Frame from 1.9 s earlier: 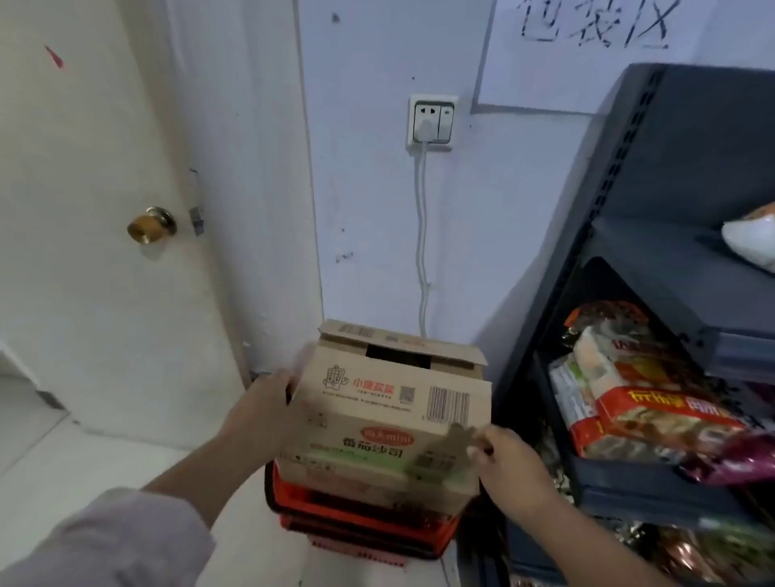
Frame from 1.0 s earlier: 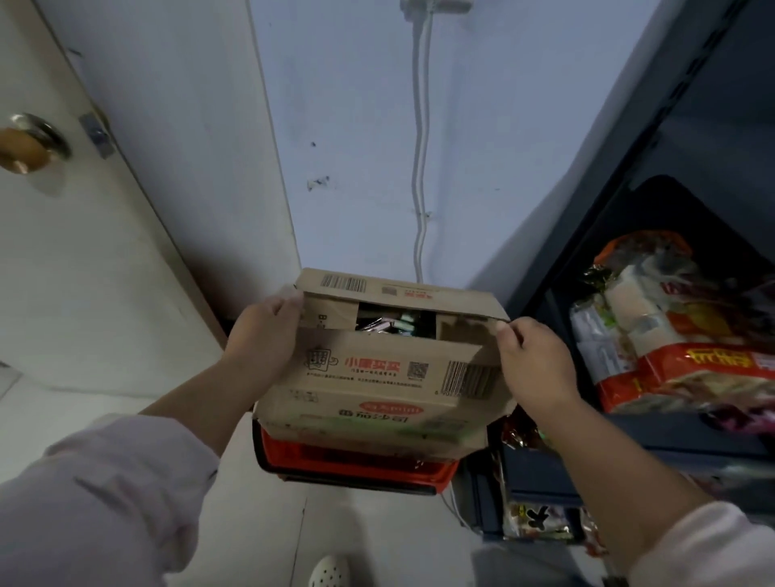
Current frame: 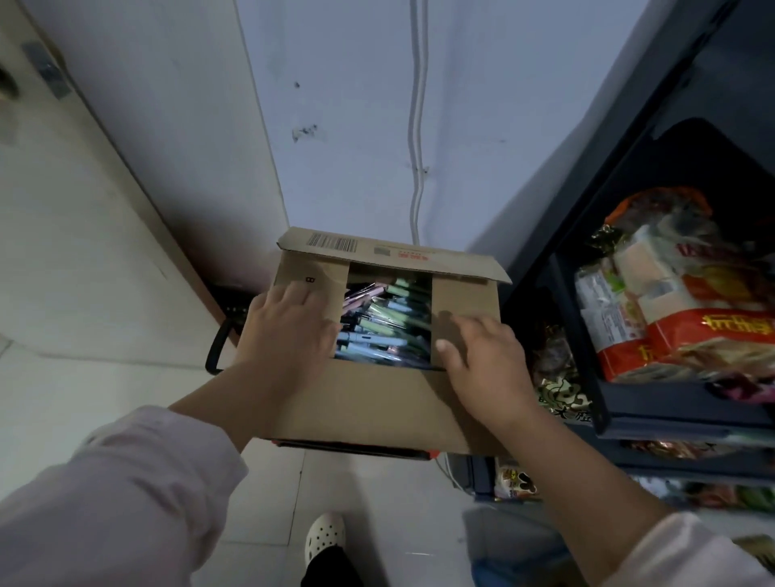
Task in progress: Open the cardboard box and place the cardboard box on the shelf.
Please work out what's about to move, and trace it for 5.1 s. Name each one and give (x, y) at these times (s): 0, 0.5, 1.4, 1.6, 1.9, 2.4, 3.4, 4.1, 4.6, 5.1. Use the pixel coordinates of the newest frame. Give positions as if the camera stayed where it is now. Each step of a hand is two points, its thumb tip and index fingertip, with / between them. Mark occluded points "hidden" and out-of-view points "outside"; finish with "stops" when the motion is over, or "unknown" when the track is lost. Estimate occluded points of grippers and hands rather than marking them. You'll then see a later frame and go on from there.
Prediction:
brown cardboard box: (385, 339) (385, 314) (383, 314) (389, 313) (400, 312) (396, 316) (377, 315) (379, 311) (383, 314) (386, 324)
left hand: (331, 320)/(318, 308) (340, 248)/(326, 201) (376, 298)/(359, 238) (344, 324)/(355, 267) (337, 315)/(353, 269) (338, 308)/(354, 262) (211, 294)/(222, 274) (274, 323)/(279, 285) (274, 315)/(277, 302) (265, 331)/(274, 313)
right hand: (440, 338)/(451, 308) (441, 257)/(466, 218) (411, 296)/(448, 244) (432, 308)/(460, 256) (503, 304)/(494, 251) (490, 357)/(511, 322) (377, 294)/(386, 248) (456, 321)/(474, 284) (483, 333)/(501, 311) (498, 339)/(496, 308)

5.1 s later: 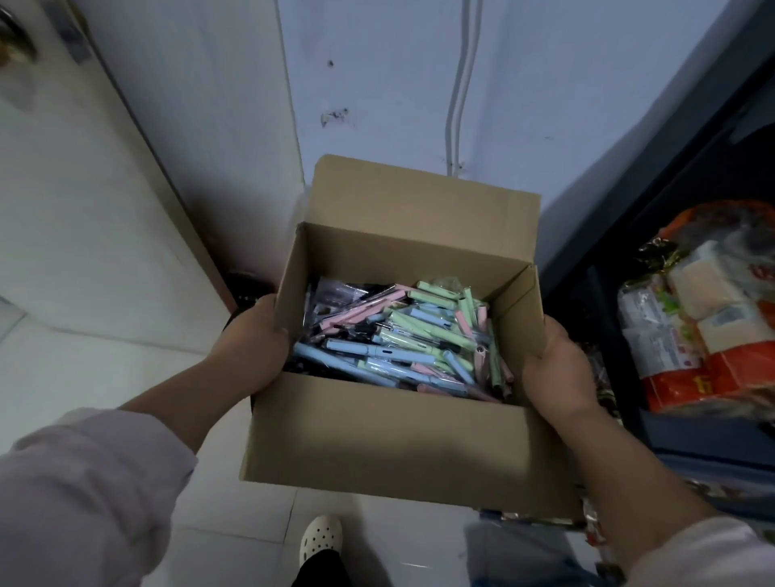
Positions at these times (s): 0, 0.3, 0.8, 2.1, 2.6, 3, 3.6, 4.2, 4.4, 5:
brown cardboard box: (409, 329) (402, 371) outside hidden hidden hidden hidden hidden hidden hidden
left hand: (279, 327)/(289, 309) (225, 404)/(234, 377) outside unknown
right hand: (531, 355)/(531, 321) (546, 367)/(534, 331) (300, 541)/(293, 529) unknown

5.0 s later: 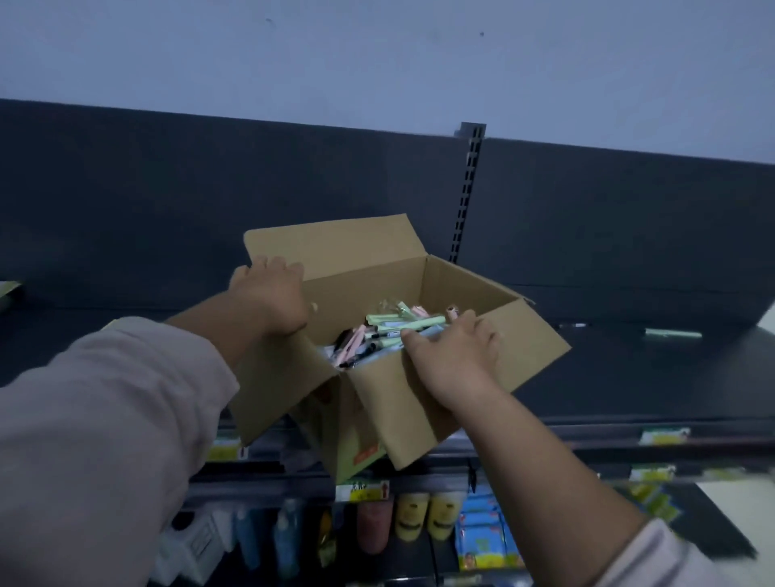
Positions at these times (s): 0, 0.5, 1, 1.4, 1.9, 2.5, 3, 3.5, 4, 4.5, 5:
brown cardboard box: (390, 339) (384, 347) (388, 369) (395, 368) (449, 340) (467, 342) (454, 348) (437, 344) (418, 345) (412, 343) (450, 334)
left hand: (314, 298)/(297, 274) (288, 296)/(279, 278) (321, 317)/(314, 298) (325, 317)/(339, 298) (392, 302)/(406, 292) (493, 347)/(467, 306) (440, 385)/(424, 367) (398, 368)/(410, 347) (355, 348)/(373, 312) (475, 368)/(458, 370) (393, 348)/(388, 341)
right hand: (408, 326)/(471, 311) (404, 338)/(465, 332) (460, 348)/(449, 323) (475, 348)/(455, 316) (532, 320)/(500, 292) (516, 307)/(510, 294) (514, 384)/(514, 351) (469, 377)/(496, 375) (486, 326)/(474, 299) (490, 347)/(485, 318) (464, 351)/(484, 331)

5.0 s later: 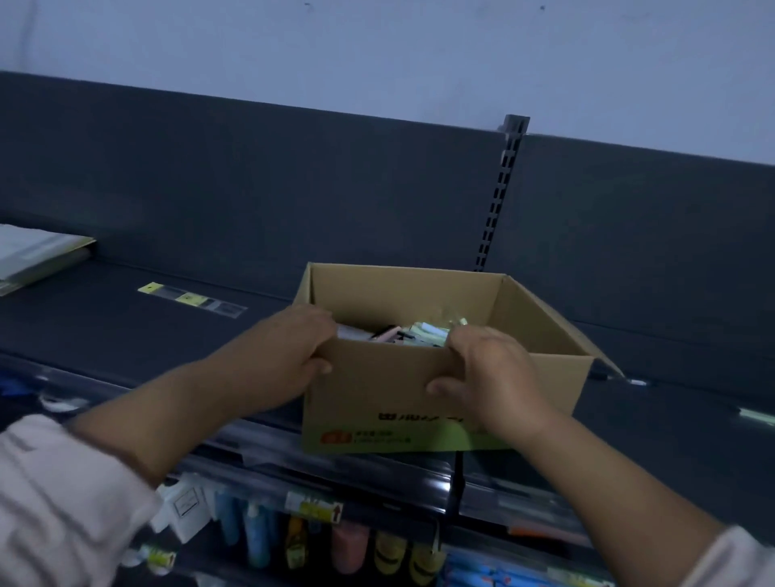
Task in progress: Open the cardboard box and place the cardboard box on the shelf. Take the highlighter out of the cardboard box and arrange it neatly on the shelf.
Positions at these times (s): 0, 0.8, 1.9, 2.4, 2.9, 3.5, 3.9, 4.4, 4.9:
brown cardboard box: (430, 357) (400, 348) (430, 337) (429, 350) stops
bunch of green and blue highlighters: hidden hidden hidden hidden (435, 318) (464, 289) (474, 274) (508, 258) (607, 274)
left hand: (334, 359)/(332, 351) (309, 357)/(282, 334) (351, 326)/(331, 312) (383, 299)/(363, 263) (410, 316)/(414, 302) (420, 266)/(424, 243) (423, 257)/(418, 255) (490, 254)/(483, 271) (605, 310)/(594, 305)
right hand: (425, 381)/(453, 363) (456, 381)/(495, 337) (489, 356)/(540, 358) (458, 301)/(477, 271) (431, 339)/(436, 310) (439, 299)/(443, 292) (460, 249)/(459, 251) (500, 236)/(491, 226) (600, 232)/(585, 242)

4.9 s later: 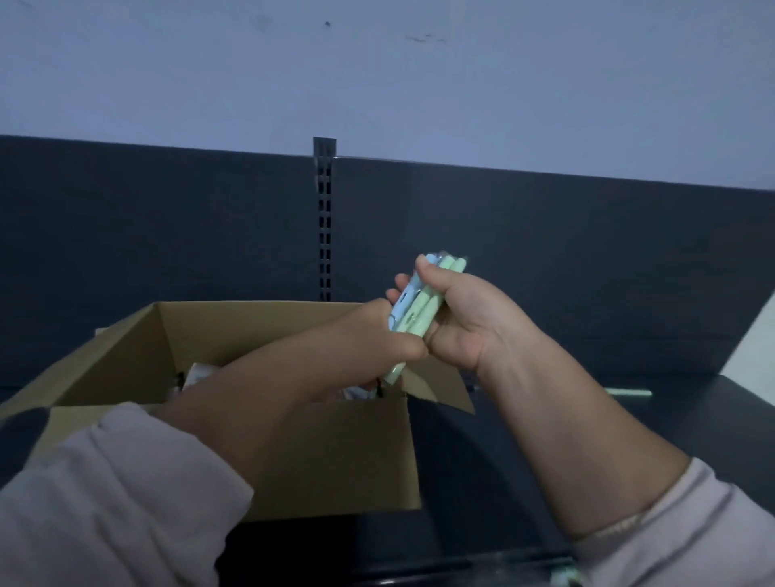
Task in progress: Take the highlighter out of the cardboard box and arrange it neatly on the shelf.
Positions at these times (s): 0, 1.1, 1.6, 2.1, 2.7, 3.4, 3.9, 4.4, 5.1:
bunch of green and blue highlighters: (421, 309) (608, 396) (664, 428) (680, 437) (634, 410) (607, 405) (610, 407) (607, 399) (610, 396)
black and clear pen: hidden (617, 405) (719, 439) (714, 437) (622, 406) (618, 417) (607, 406) (598, 401) (584, 392)
left hand: (422, 352)/(412, 347) (657, 446)/(632, 423) (718, 478)/(690, 456) (698, 468)/(687, 454) (644, 419)/(635, 384) (630, 408)/(597, 376) (623, 404)/(597, 372) (634, 399)/(602, 371) (640, 398)/(612, 363)
right hand: (408, 262)/(399, 274) (686, 398)/(679, 402) outside outside (684, 399)/(668, 391) (650, 401)/(627, 380) (644, 393)/(635, 391) (637, 392)/(618, 373) (654, 393)/(622, 366)

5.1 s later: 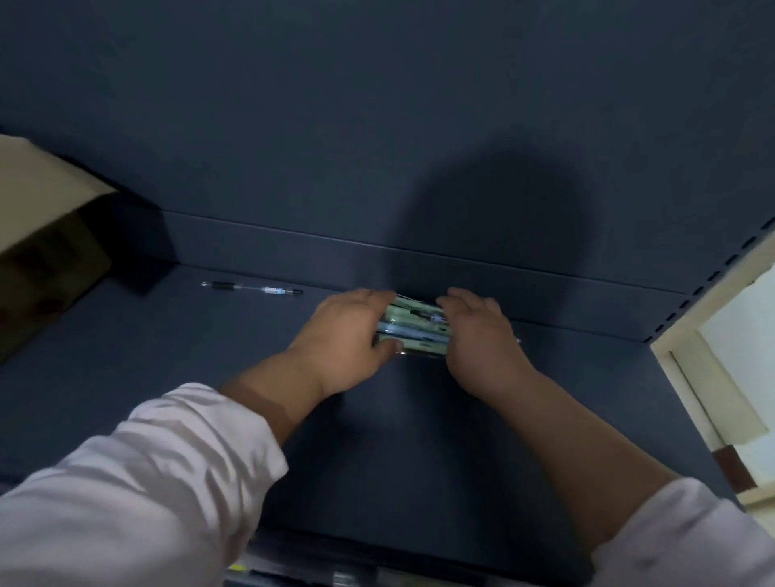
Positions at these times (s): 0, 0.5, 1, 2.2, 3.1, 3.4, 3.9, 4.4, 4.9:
bunch of green and blue highlighters: (414, 330) (435, 334) (435, 334) (435, 334) (435, 334) (435, 334) hidden hidden hidden
black and clear pen: (458, 324) (289, 311) (307, 308) (309, 324) (303, 310) (306, 300) (306, 300) hidden hidden
left hand: (402, 339)/(398, 284) (225, 311)/(215, 277) (186, 306)/(186, 272) (210, 289)/(225, 290) (216, 288)/(226, 250) (185, 244)/(181, 173) outside outside outside
right hand: (455, 339)/(436, 294) (278, 315)/(275, 310) (264, 300)/(268, 285) (292, 308)/(297, 289) (265, 294)/(278, 270) (216, 231)/(233, 193) outside outside outside

